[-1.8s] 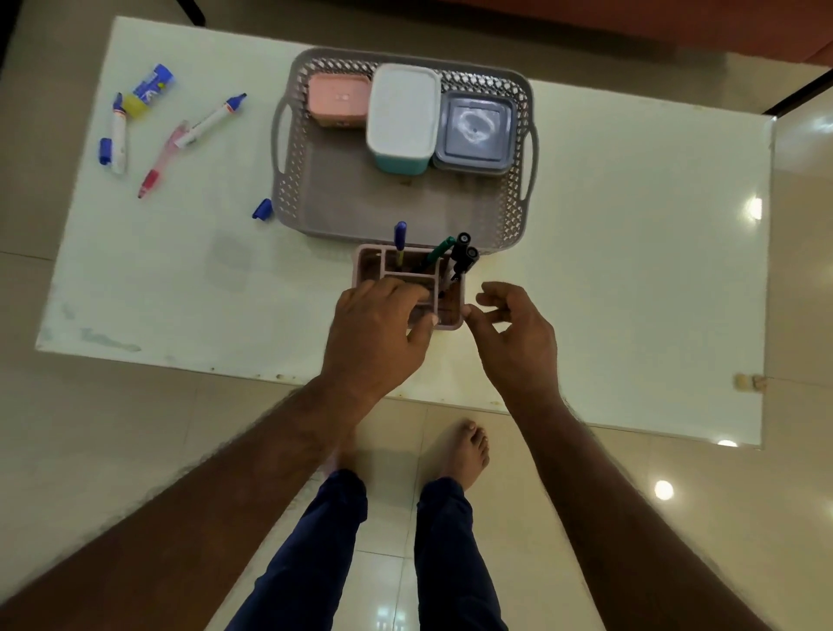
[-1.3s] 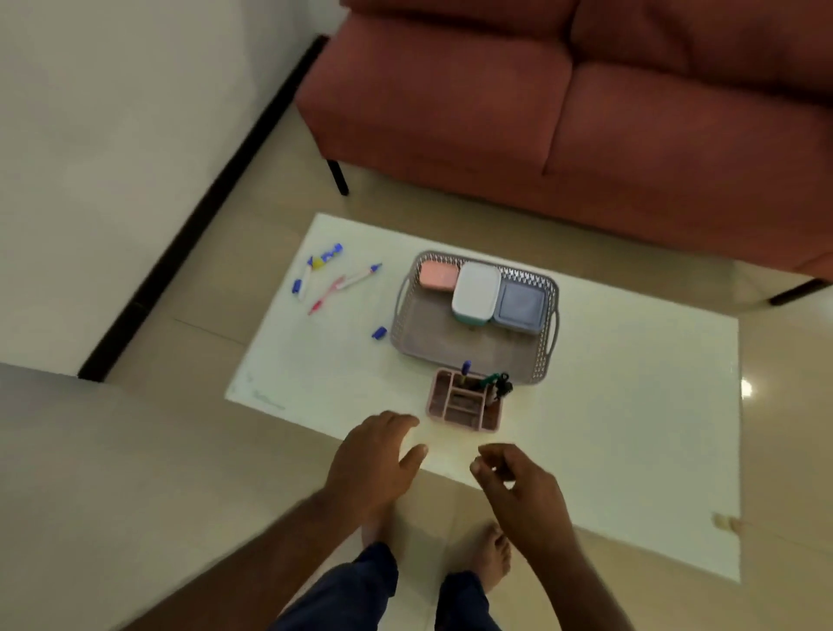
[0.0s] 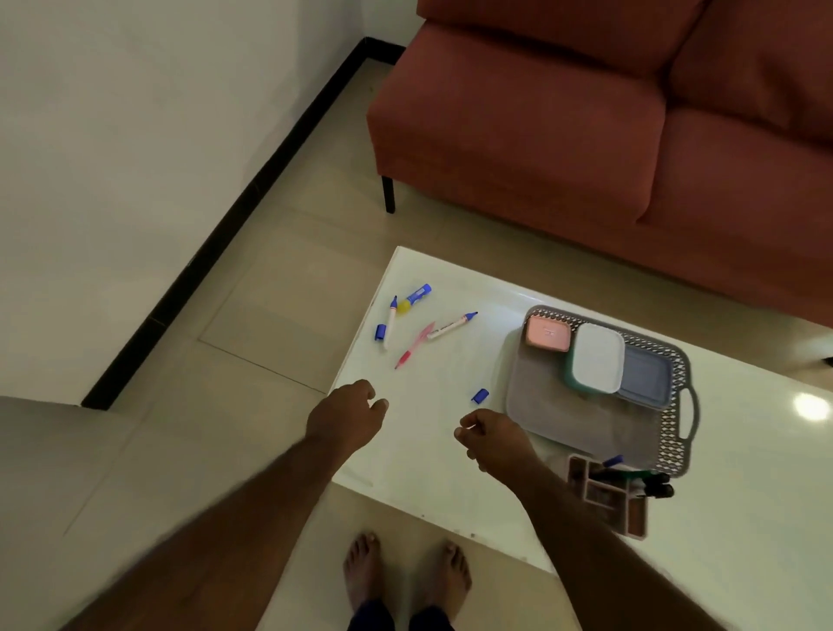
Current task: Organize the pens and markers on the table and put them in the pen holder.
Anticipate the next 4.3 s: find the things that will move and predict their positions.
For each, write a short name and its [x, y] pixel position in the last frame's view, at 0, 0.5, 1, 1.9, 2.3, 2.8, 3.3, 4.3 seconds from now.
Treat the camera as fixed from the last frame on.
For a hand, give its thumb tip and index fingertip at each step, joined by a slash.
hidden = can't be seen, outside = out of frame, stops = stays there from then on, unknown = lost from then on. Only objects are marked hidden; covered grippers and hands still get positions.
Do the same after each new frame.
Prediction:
white marker with blue tip: [391, 323] [391, 323] [391, 317] [379, 316] [428, 318] [441, 350] [465, 388] [520, 402]
blue marker cap: [380, 333] [380, 333] [382, 328] [399, 329] [407, 330] [382, 296] hidden hidden
blue and yellow glue stick: [414, 298] [414, 298] [414, 298] [414, 298] [414, 298] [414, 298] [405, 287] [484, 373]
left hand: [384, 396]/[370, 392] [379, 347]/[369, 338] [390, 329]/[378, 322] [380, 328]/[369, 329] [415, 330]/[412, 327] [391, 298]/[388, 297] [408, 297]/[393, 291] [488, 376]/[493, 390]
right hand: [453, 431]/[457, 429] [392, 364]/[402, 342] [411, 346]/[416, 334] [411, 342]/[419, 343] [417, 316]/[414, 334] [436, 350]/[431, 356] [460, 386]/[457, 402] [488, 393]/[502, 389]

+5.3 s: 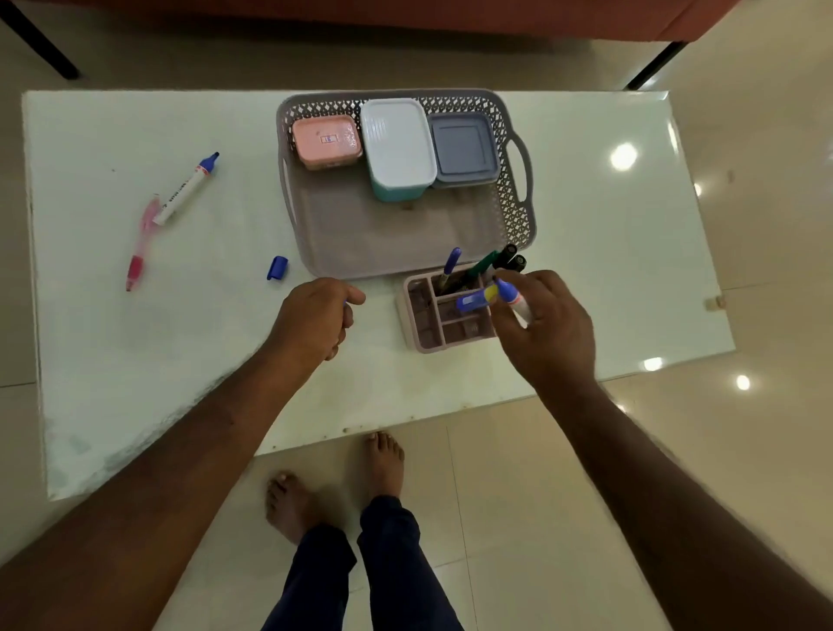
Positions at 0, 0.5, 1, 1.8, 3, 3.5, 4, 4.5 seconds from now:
white marker with blue tip: [515, 301] [466, 309] [378, 275] [294, 285] [541, 287] [513, 285] [503, 289] [503, 289]
blue marker cap: hidden hidden [292, 244] [250, 255] [572, 266] [532, 273] [516, 277] [516, 277]
blue and yellow glue stick: [479, 299] [448, 308] [464, 305] stops
left hand: [341, 297]/[363, 299] [334, 288]/[348, 281] [283, 248]/[293, 223] [234, 254]/[247, 225] [388, 333]/[380, 322] [382, 350]/[368, 336] [360, 353]/[348, 344] [236, 323]/[227, 321]
right hand: [493, 297]/[497, 274] [452, 310]/[450, 285] [370, 274]/[373, 278] [273, 285]/[281, 278] [545, 281]/[558, 275] [512, 288]/[523, 279] [499, 297]/[516, 287] [367, 274]/[372, 267]

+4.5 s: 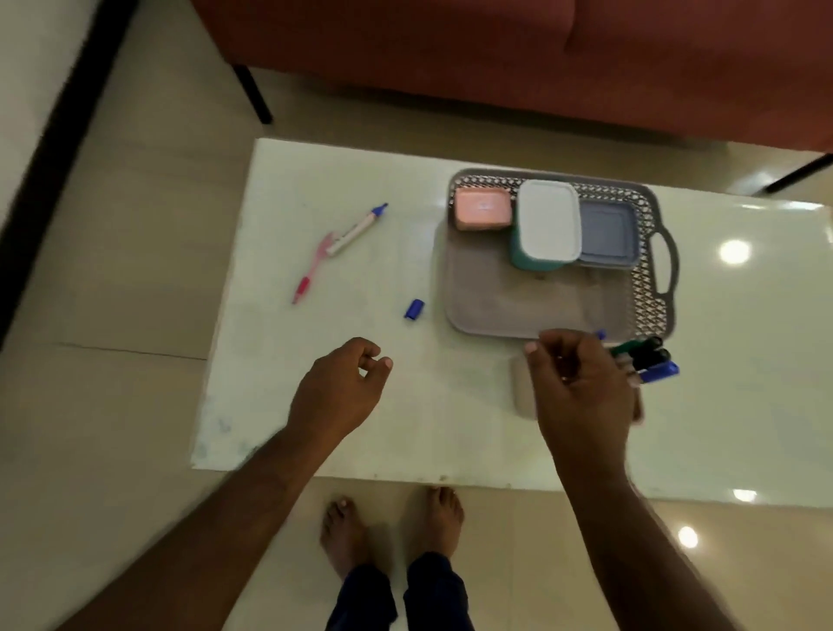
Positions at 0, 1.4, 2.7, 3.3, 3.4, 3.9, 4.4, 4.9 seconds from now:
white marker with blue tip: [357, 229] [357, 236] [315, 315] [340, 297] [358, 295] [420, 320] [423, 331] [427, 336]
blue marker cap: [414, 310] [414, 310] hidden [412, 276] [434, 261] [477, 270] [465, 300] [466, 313]
left hand: [388, 355]/[377, 351] [292, 269]/[286, 275] [313, 350]/[314, 345] [336, 331]/[335, 325] [351, 327]/[350, 323] [403, 344]/[404, 338] [408, 347]/[408, 341] [402, 353]/[408, 356]
right hand: [532, 344]/[540, 338] [359, 247]/[335, 249] [409, 313]/[404, 309] [387, 279]/[409, 261] [409, 262]/[424, 250] [491, 262]/[482, 244] [479, 287]/[469, 270] [481, 304]/[471, 289]

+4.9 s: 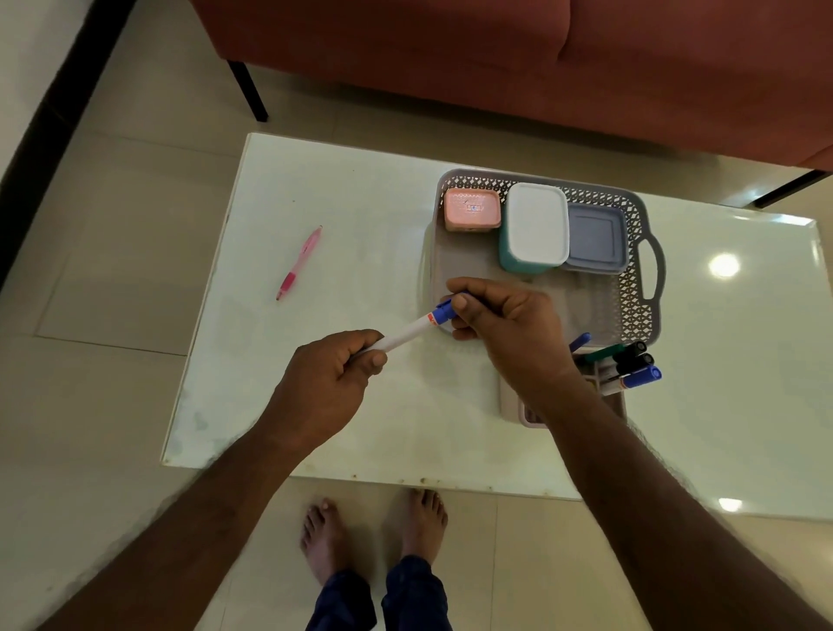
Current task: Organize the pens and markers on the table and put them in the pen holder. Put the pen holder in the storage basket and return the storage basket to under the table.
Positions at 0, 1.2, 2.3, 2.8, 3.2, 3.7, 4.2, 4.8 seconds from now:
white marker with blue tip: [406, 333] [640, 410] [625, 394] stops
blue marker cap: [445, 311] [671, 401] [641, 396] stops
pink pen: [298, 263] [298, 263] [298, 263] [299, 260] [366, 255] [608, 339] [643, 359] [619, 364]
left hand: [378, 350]/[385, 353] [534, 433]/[523, 417] [278, 292]/[265, 287] [285, 280]/[273, 288] [351, 298]/[344, 300] [565, 388]/[551, 369] [539, 383]/[510, 356] [542, 386]/[514, 368]
right hand: [459, 301]/[451, 286] [655, 403]/[660, 393] [338, 287]/[347, 278] [313, 277]/[325, 288] [372, 244]/[384, 244] [618, 313]/[618, 311] [636, 351]/[638, 339] [606, 352]/[615, 333]

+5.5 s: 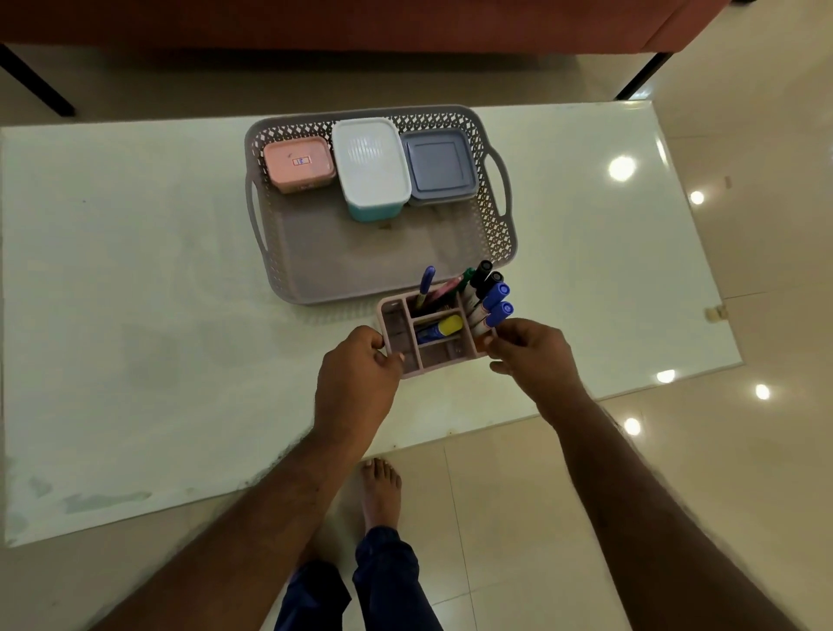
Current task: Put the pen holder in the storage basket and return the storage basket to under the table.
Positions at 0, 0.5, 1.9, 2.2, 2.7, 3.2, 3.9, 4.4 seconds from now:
pink compartment pen holder: [436, 328] [422, 272] [359, 214] stops
gray storage basket: [380, 204] [380, 204] [380, 204] [383, 202] [360, 215] [165, 414] outside [246, 577]
left hand: [399, 352]/[384, 346] [373, 306]/[361, 302] [257, 197]/[239, 193] [273, 211]/[262, 225] [209, 231]/[213, 250] outside outside [139, 619]/[142, 607]
right hand: [492, 340]/[485, 332] [496, 298]/[495, 289] [500, 203]/[513, 197] [485, 192]/[499, 193] [499, 206]/[486, 206] [394, 363]/[380, 358] outside [355, 551]/[344, 539]

